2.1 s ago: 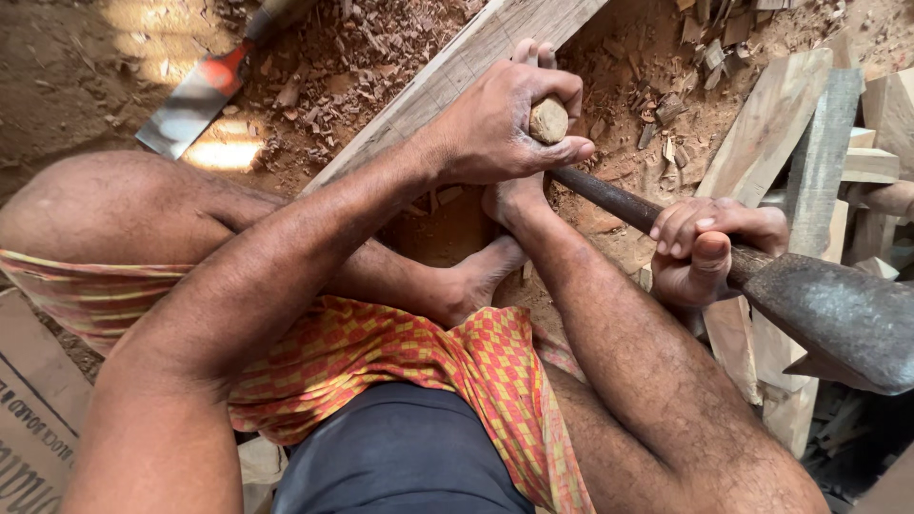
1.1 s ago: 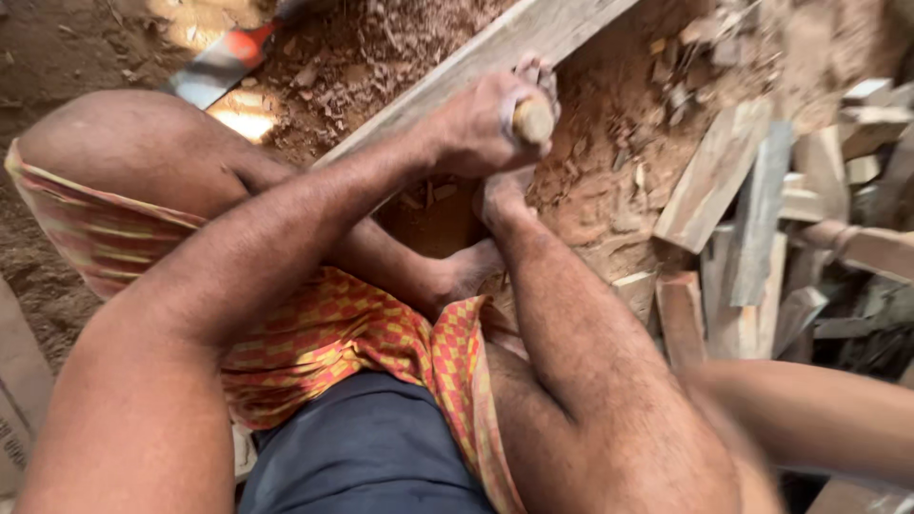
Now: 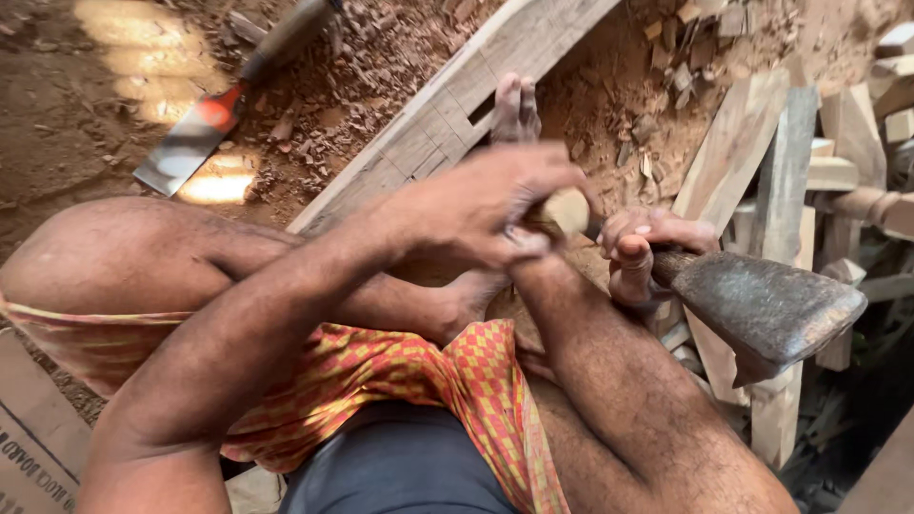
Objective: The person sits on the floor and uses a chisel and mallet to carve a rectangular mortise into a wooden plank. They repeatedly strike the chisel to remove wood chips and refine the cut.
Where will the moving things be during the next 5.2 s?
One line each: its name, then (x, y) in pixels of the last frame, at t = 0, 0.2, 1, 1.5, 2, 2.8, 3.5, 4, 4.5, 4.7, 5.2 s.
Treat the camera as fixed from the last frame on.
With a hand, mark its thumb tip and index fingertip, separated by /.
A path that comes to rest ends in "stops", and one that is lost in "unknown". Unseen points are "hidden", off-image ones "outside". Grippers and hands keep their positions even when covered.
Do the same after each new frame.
narrow chisel with round wooden handle: (561, 213) (511, 136) (501, 130) (519, 130) (488, 149) (373, 123) (425, 125) (467, 166) (493, 186) (495, 169) (508, 199)
iron adze with dark handle, used as mallet: (721, 288) (722, 284) (715, 305) (758, 259) (590, 131) (697, 254) (677, 283) (732, 295) (729, 302) (736, 301) (728, 284)
left hand: (557, 239)/(563, 199) (560, 190)/(520, 156) (556, 164)/(517, 149) (548, 167)/(512, 150) (514, 181)/(498, 165) (462, 167)/(439, 134) (475, 147)/(435, 128) (513, 190)/(487, 174) (545, 225)/(520, 199) (550, 201)/(517, 182) (542, 208)/(515, 192)
right hand: (496, 134)/(475, 126) (498, 139)/(474, 129) (484, 135)/(476, 118) (498, 123)/(479, 118) (527, 181)/(546, 164) (480, 114)/(482, 102) (482, 114)/(490, 74) (458, 141)/(506, 87) (632, 206)/(660, 196) (679, 252)/(699, 246) (667, 237)/(687, 227)

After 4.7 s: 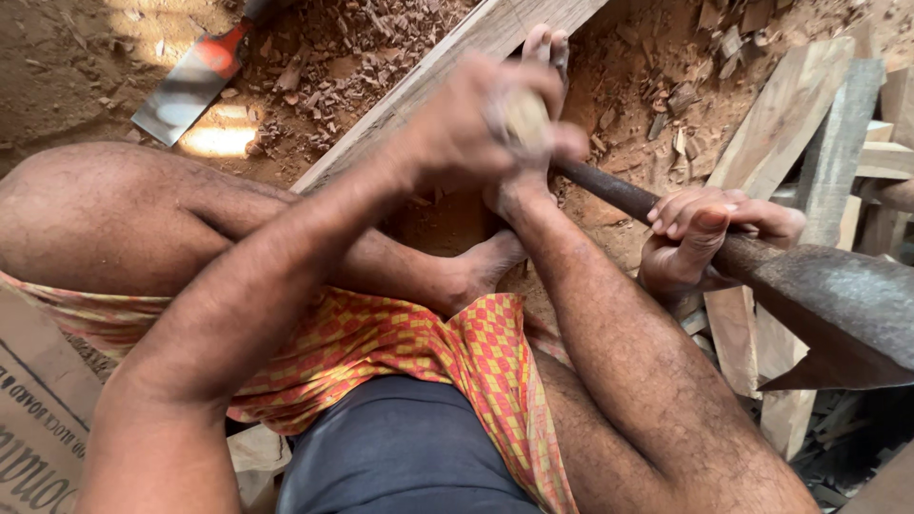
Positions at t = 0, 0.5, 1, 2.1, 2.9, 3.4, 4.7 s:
narrow chisel with round wooden handle: (523, 120) (534, 155) (498, 106) (482, 124) (479, 196) (239, 61) (274, 79)
iron adze with dark handle, used as mallet: (778, 278) (771, 259) (769, 227) (603, 108) (669, 203) (631, 157) (685, 186)
left hand: (581, 157)/(546, 136) (571, 166)/(543, 149) (550, 141)/(526, 127) (524, 155)/(538, 125) (505, 212)/(522, 183) (406, 112)/outside (422, 109)/(403, 24)
right hand: (719, 221)/(741, 217) (707, 205)/(730, 196) (719, 187)/(747, 177) (529, 121)/(553, 108) (605, 136)/(629, 135) (506, 37)/(507, 3) (597, 135)/(618, 125)

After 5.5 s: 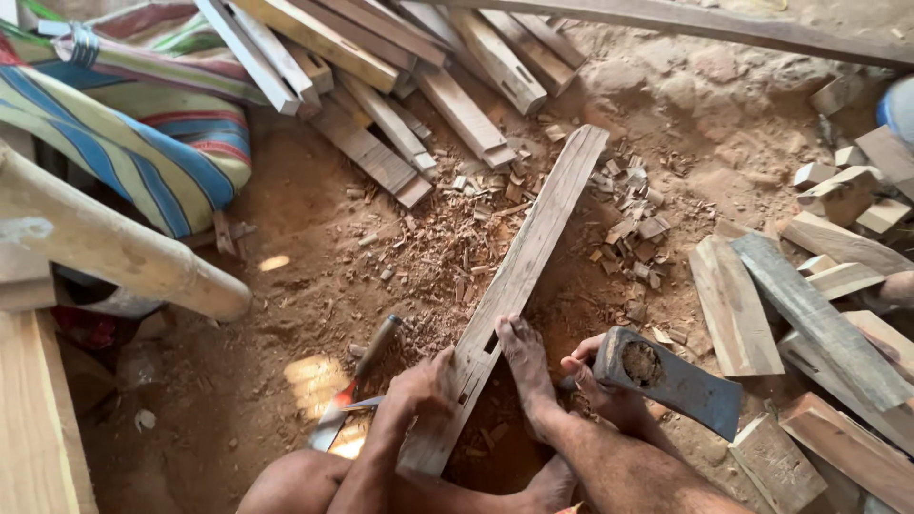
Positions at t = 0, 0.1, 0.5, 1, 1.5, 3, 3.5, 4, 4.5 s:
narrow chisel with round wooden handle: (371, 403) (368, 407) (449, 348) (512, 368) (526, 371) (517, 348) (502, 362) (509, 343) (524, 325)
iron adze with dark handle, used as mallet: (650, 371) (650, 370) (657, 379) (742, 418) (765, 423) (725, 321) (690, 379) (712, 443) (722, 455)
left hand: (453, 412)/(447, 348) (453, 396)/(442, 349) (486, 354)/(468, 338) (547, 378)/(524, 373) (561, 385)/(543, 368) (540, 361)/(532, 359) (538, 365)/(520, 366) (525, 330)/(521, 329) (550, 332)/(523, 343)
right hand: (569, 366)/(578, 357) (571, 368)/(580, 359) (504, 331)/(494, 325) (526, 371)/(510, 369) (521, 373)/(507, 376) (510, 369)/(513, 346) (585, 371)/(597, 357) (513, 358)/(507, 323) (539, 361)/(510, 324)

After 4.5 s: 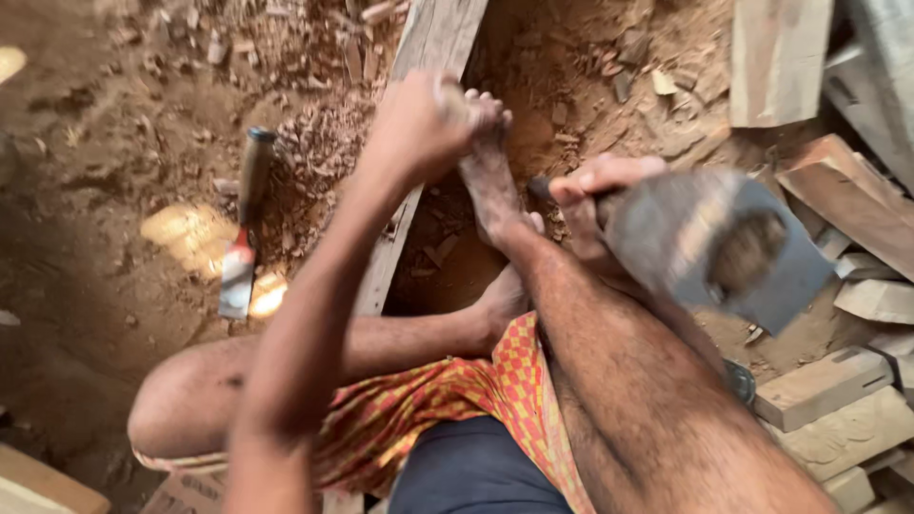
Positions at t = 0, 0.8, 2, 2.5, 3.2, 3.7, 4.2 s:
narrow chisel with round wooden handle: (453, 104) (345, 171) (346, 142) (368, 216) (398, 220) (297, 240) (363, 216)
iron adze with dark handle, used as mallet: (700, 236) (691, 214) (704, 223) (763, 214) (776, 217) (771, 206) (781, 206)
left hand: (494, 110)/(456, 132) (373, 172)/(338, 107) (389, 151)/(347, 143) (423, 218)/(397, 216) (446, 221)/(419, 220) (392, 170)/(361, 138) (409, 215)/(394, 223)
right hand: (485, 138)/(439, 93) (467, 120)/(447, 95) (457, 141)/(434, 104) (469, 148)/(451, 102) (446, 157)/(453, 99) (468, 134)/(450, 92) (464, 142)/(452, 93)

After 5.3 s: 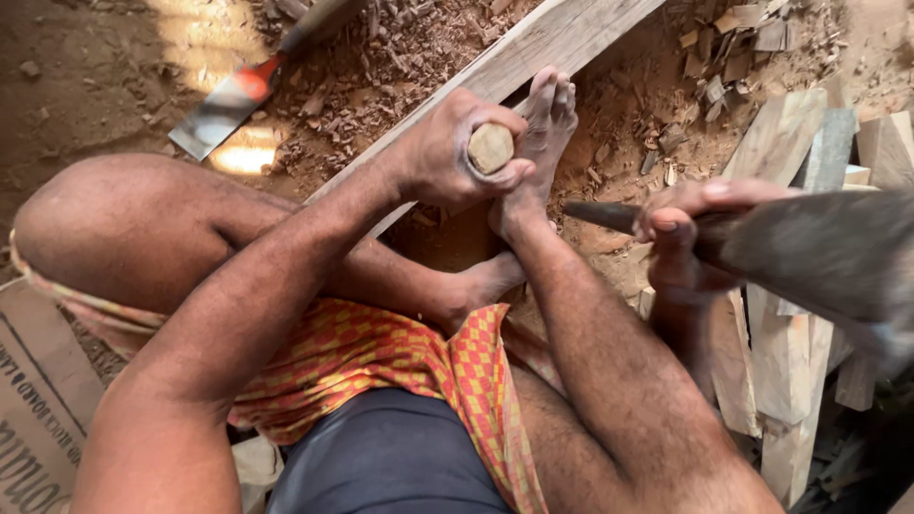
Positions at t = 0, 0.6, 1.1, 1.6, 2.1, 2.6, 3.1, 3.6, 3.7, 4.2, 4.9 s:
narrow chisel with round wooden handle: (490, 147) (495, 142) (496, 120) (484, 137) (497, 124) (483, 103) (503, 114) (514, 140) (515, 147) (488, 131) (503, 147)
iron adze with dark handle, used as mallet: (778, 243) (865, 244) (850, 211) (635, 168) (750, 244) (757, 296) (747, 277) (759, 285) (755, 255) (673, 207) (800, 179)
left hand: (529, 175)/(508, 162) (529, 167)/(518, 152) (519, 153)/(512, 135) (513, 162)/(504, 140) (564, 159)/(539, 132) (533, 130)/(510, 127) (552, 142)/(524, 137) (560, 168)/(527, 159) (557, 176)/(524, 165) (528, 166)/(526, 155) (526, 160)/(519, 151)
right hand: (518, 122)/(548, 72) (527, 123)/(549, 65) (600, 114)/(691, 9) (585, 185)/(633, 104) (488, 160)/(570, 47) (533, 104)/(567, 77) (672, 204)/(705, 205) (682, 234)/(714, 222) (683, 203)/(719, 193) (477, 129)/(483, 102) (483, 100)/(486, 70)

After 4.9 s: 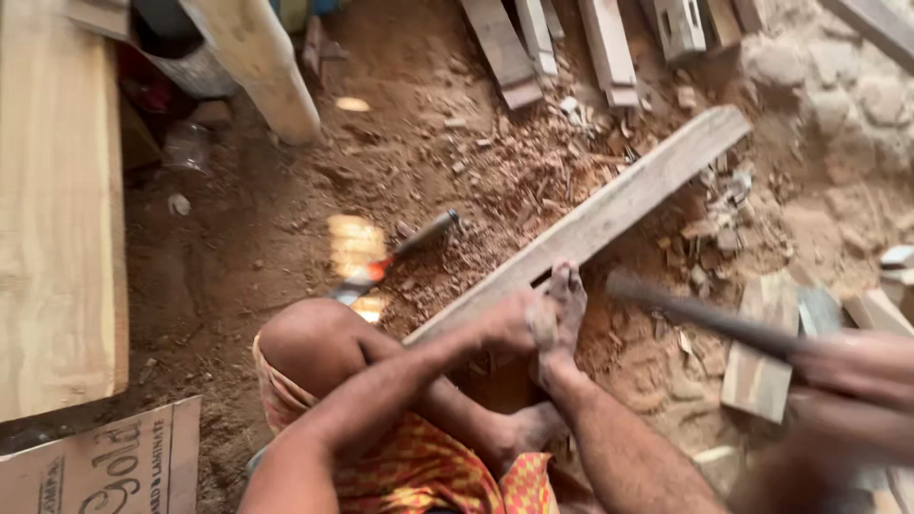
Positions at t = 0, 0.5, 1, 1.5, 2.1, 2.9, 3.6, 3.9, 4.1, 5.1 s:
narrow chisel with round wooden handle: (541, 323) (538, 330) (521, 335) (557, 302) (565, 306) (560, 299) (540, 306) (551, 288) (555, 280) (555, 276)
iron adze with dark handle, used as mallet: (778, 340) (669, 344) (748, 431) (768, 449) (784, 455) (624, 318) (612, 304) (796, 344) (635, 286) (692, 365)
left hand: (559, 332)/(553, 326) (556, 348)/(547, 331) (557, 349)/(542, 340) (588, 347)/(566, 322) (596, 332)/(573, 311) (593, 321)/(588, 301) (575, 323)/(557, 315) (569, 309)/(561, 303) (573, 307)/(560, 305) (566, 285)/(560, 273)
right hand: (524, 291)/(525, 273) (614, 327)/(607, 303) (560, 295)/(560, 264) (539, 304)/(555, 272) (531, 311)/(549, 283) (546, 294)/(564, 279) (585, 349)/(591, 327) (658, 333)/(663, 310) (582, 332)/(581, 319) (618, 337)/(632, 328)

